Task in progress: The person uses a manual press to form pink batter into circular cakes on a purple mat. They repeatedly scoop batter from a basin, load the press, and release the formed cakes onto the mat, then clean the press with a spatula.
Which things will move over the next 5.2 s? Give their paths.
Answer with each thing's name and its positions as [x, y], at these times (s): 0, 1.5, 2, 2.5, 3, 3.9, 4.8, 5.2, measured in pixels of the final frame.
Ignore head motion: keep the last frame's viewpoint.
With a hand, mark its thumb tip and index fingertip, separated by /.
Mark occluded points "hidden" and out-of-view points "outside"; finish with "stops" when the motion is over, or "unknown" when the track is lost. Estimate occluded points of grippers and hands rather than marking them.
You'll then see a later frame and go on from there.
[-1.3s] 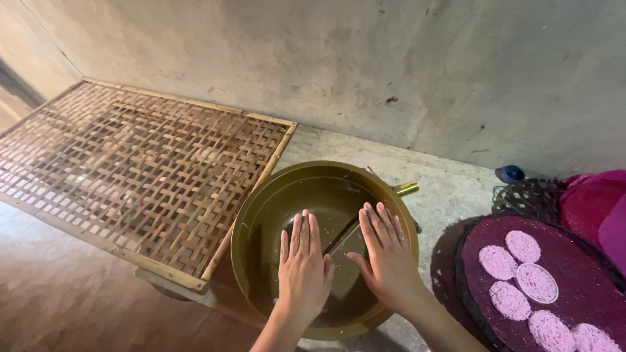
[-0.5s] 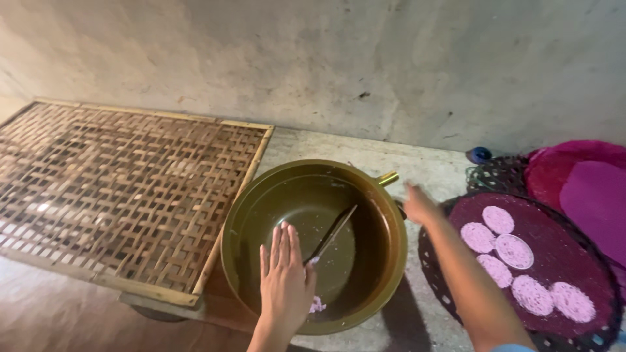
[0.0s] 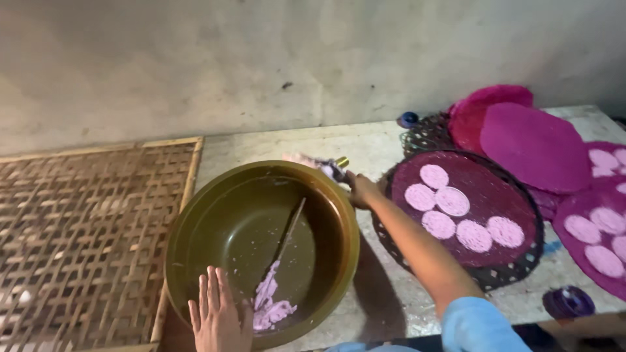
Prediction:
wooden hand press with brass tube: [331, 168] outside outside outside outside outside outside outside
white ring mold: [452, 201] [533, 191] [562, 183] [561, 180] [561, 180] [561, 180] [523, 196] [511, 203]
left hand: [245, 300]/[214, 262] [542, 210]/[508, 174] [562, 197]/[543, 175] [498, 140]/[512, 144] [470, 151]/[481, 157] [471, 145]/[484, 150] [527, 213]/[530, 173] [526, 216]/[530, 174]
right hand: [342, 191]/[345, 176] outside outside [611, 172]/[618, 207] [585, 172]/[599, 203] [576, 168]/[595, 192] outside/[620, 170] outside

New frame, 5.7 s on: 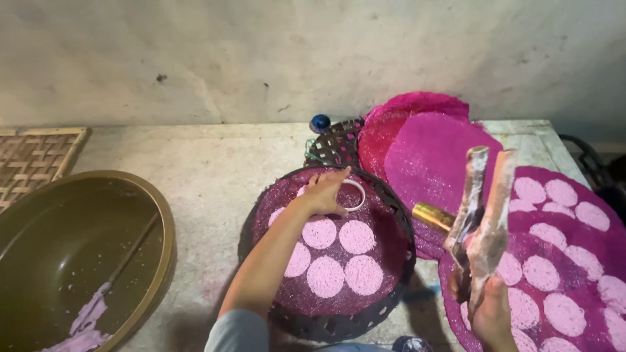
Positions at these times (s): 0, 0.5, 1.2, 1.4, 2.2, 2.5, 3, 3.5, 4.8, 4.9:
wooden hand press with brass tube: [473, 233] [331, 339] outside outside outside outside outside outside outside outside
long thin spatula: [127, 258] [127, 258] [127, 258] [127, 258] [107, 332] [78, 344] [96, 302] [48, 282] [71, 262] [64, 264]
left hand: [349, 221]/[351, 165] outside/[357, 328] outside outside outside outside outside outside outside outside
right hand: [505, 281]/[459, 272] [397, 316]/[389, 296] [122, 322]/[105, 310] outside [86, 338]/[91, 325] outside [48, 323]/[68, 313] outside outside outside

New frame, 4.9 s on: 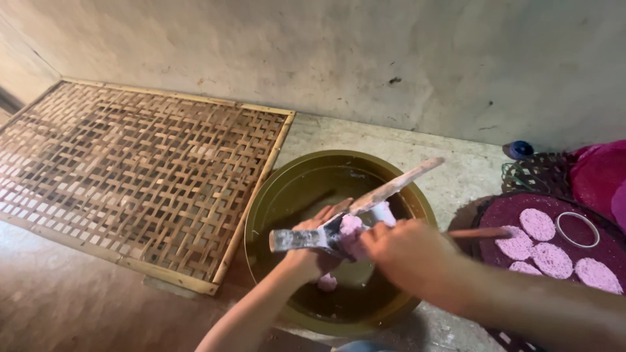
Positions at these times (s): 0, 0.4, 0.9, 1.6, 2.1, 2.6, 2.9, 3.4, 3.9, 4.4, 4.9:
wooden hand press with brass tube: [347, 225] [323, 202] [333, 191] [299, 197] [302, 219] [355, 236] [543, 305] outside outside outside outside
long thin spatula: [430, 235] [366, 198] [374, 229] [399, 243] [404, 234] [374, 265] stops
dark purple mat with pink cakes: [553, 256] [553, 256] [553, 256] [553, 256] [553, 256] [553, 256] [553, 256] [553, 256] [559, 270] [547, 288] [553, 290]
black woven round tray: [550, 264] [550, 264] [550, 264] [550, 264] [550, 264] [550, 264] [550, 264] [550, 264] [559, 282] [553, 293] [562, 291]
left hand: [355, 250]/[351, 203] [336, 217]/[325, 192] [338, 211]/[331, 183] [303, 231]/[302, 212] [290, 255]/[301, 235] [357, 276]/[370, 258] [481, 340]/[481, 295] outside [578, 203]/[558, 181] [511, 252]/[491, 236] [507, 262]/[492, 245]
right hand: [389, 250]/[384, 241] [406, 240]/[401, 243] [382, 246]/[376, 231] [421, 254]/[399, 229] [411, 249]/[401, 239] [428, 222]/[406, 208] outside/[602, 235] outside outside outside outside

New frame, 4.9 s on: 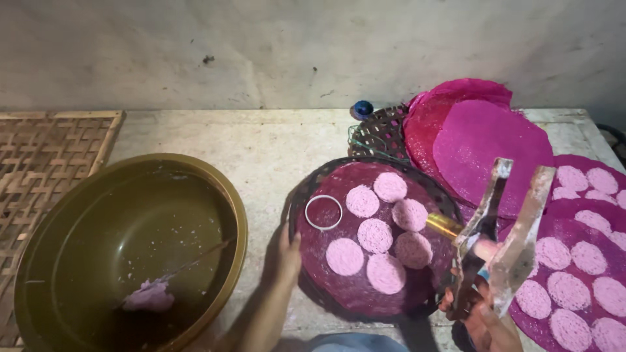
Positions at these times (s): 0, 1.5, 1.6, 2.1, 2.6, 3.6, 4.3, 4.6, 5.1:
wooden hand press with brass tube: [489, 246] [327, 228] [326, 231] [334, 219] [343, 223] [472, 213] [466, 160] stops
white ring mold: [324, 212] [324, 212] [324, 212] [324, 212] [324, 212] [334, 247] [272, 297] stops
left hand: [300, 233]/[292, 218] [239, 187]/[254, 194] [242, 193]/[255, 199] [254, 178]/[265, 188] [265, 183]/[274, 192] [334, 269]/[331, 215] [278, 279]/[263, 245] [284, 273]/[268, 247] [316, 227]/[310, 212]
right hand: [487, 303]/[459, 271] [342, 233]/[364, 262] [344, 235]/[371, 270] [341, 226]/[351, 232] [353, 231]/[375, 250] [491, 262]/[446, 247] [465, 184]/[493, 183] [447, 205]/[453, 197] [438, 216]/[444, 214]

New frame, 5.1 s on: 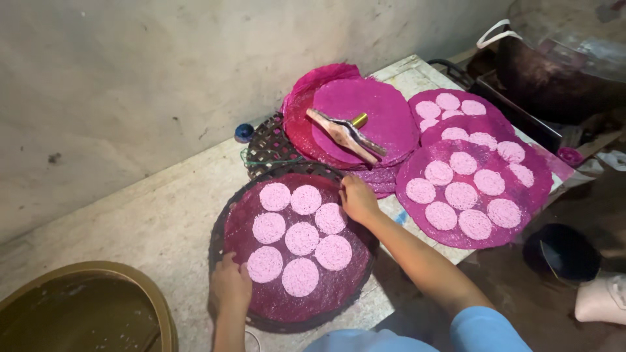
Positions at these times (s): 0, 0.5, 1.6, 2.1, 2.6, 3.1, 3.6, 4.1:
wooden hand press with brass tube: [346, 135] [346, 135] [346, 135] [346, 135] [346, 135] [346, 135] [346, 135] [325, 156]
white ring mold: [250, 342] [250, 342] [250, 342] [250, 342] [250, 342] [250, 342] outside [289, 267]
dark purple mat with pink cakes: [298, 244] [299, 247] [468, 187] [442, 181] stops
plain magenta round mat: [364, 120] [364, 120] [364, 120] [370, 118] [363, 108] [303, 105] [308, 244] [295, 229]
left hand: [245, 262]/[233, 251] [240, 252]/[230, 248] [424, 151]/[417, 144] [331, 218]/[324, 208] [298, 284]/[290, 276] outside outside [272, 283]/[261, 280]
right hand: [341, 192]/[344, 188] [344, 192]/[346, 187] [536, 158]/[539, 155] [407, 119]/[422, 115] [343, 101]/[334, 90] [294, 87]/[282, 74] [326, 195]/[320, 192] [344, 171]/[346, 150]

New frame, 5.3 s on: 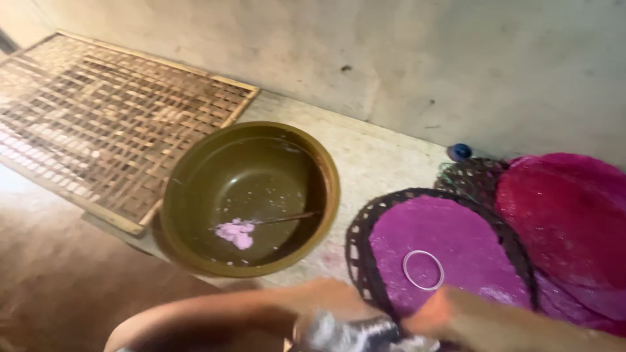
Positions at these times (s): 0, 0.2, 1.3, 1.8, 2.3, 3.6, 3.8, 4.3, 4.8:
wooden hand press with brass tube: [362, 334] [303, 313] [190, 194] [192, 194] [227, 195] [211, 173] [212, 169] [204, 156] [210, 158]
long thin spatula: [279, 219] [279, 219] [277, 214] [275, 247] [283, 193] [228, 150] [259, 186] [257, 208] [276, 199]
left hand: [354, 329]/[377, 316] [302, 287]/[322, 276] [190, 198]/[178, 183] [195, 192]/[174, 179] [208, 201]/[193, 161] [211, 181]/[206, 170] [207, 180]/[206, 168] [200, 164]/[187, 145] [199, 168]/[184, 148]
right hand: outside/[422, 344] [367, 311]/[368, 310] [279, 210]/[273, 209] [266, 244]/[264, 242] [248, 188]/[251, 187] [247, 175]/[217, 136] [272, 205]/[239, 173] [250, 217]/[245, 200] [265, 208]/[259, 196]

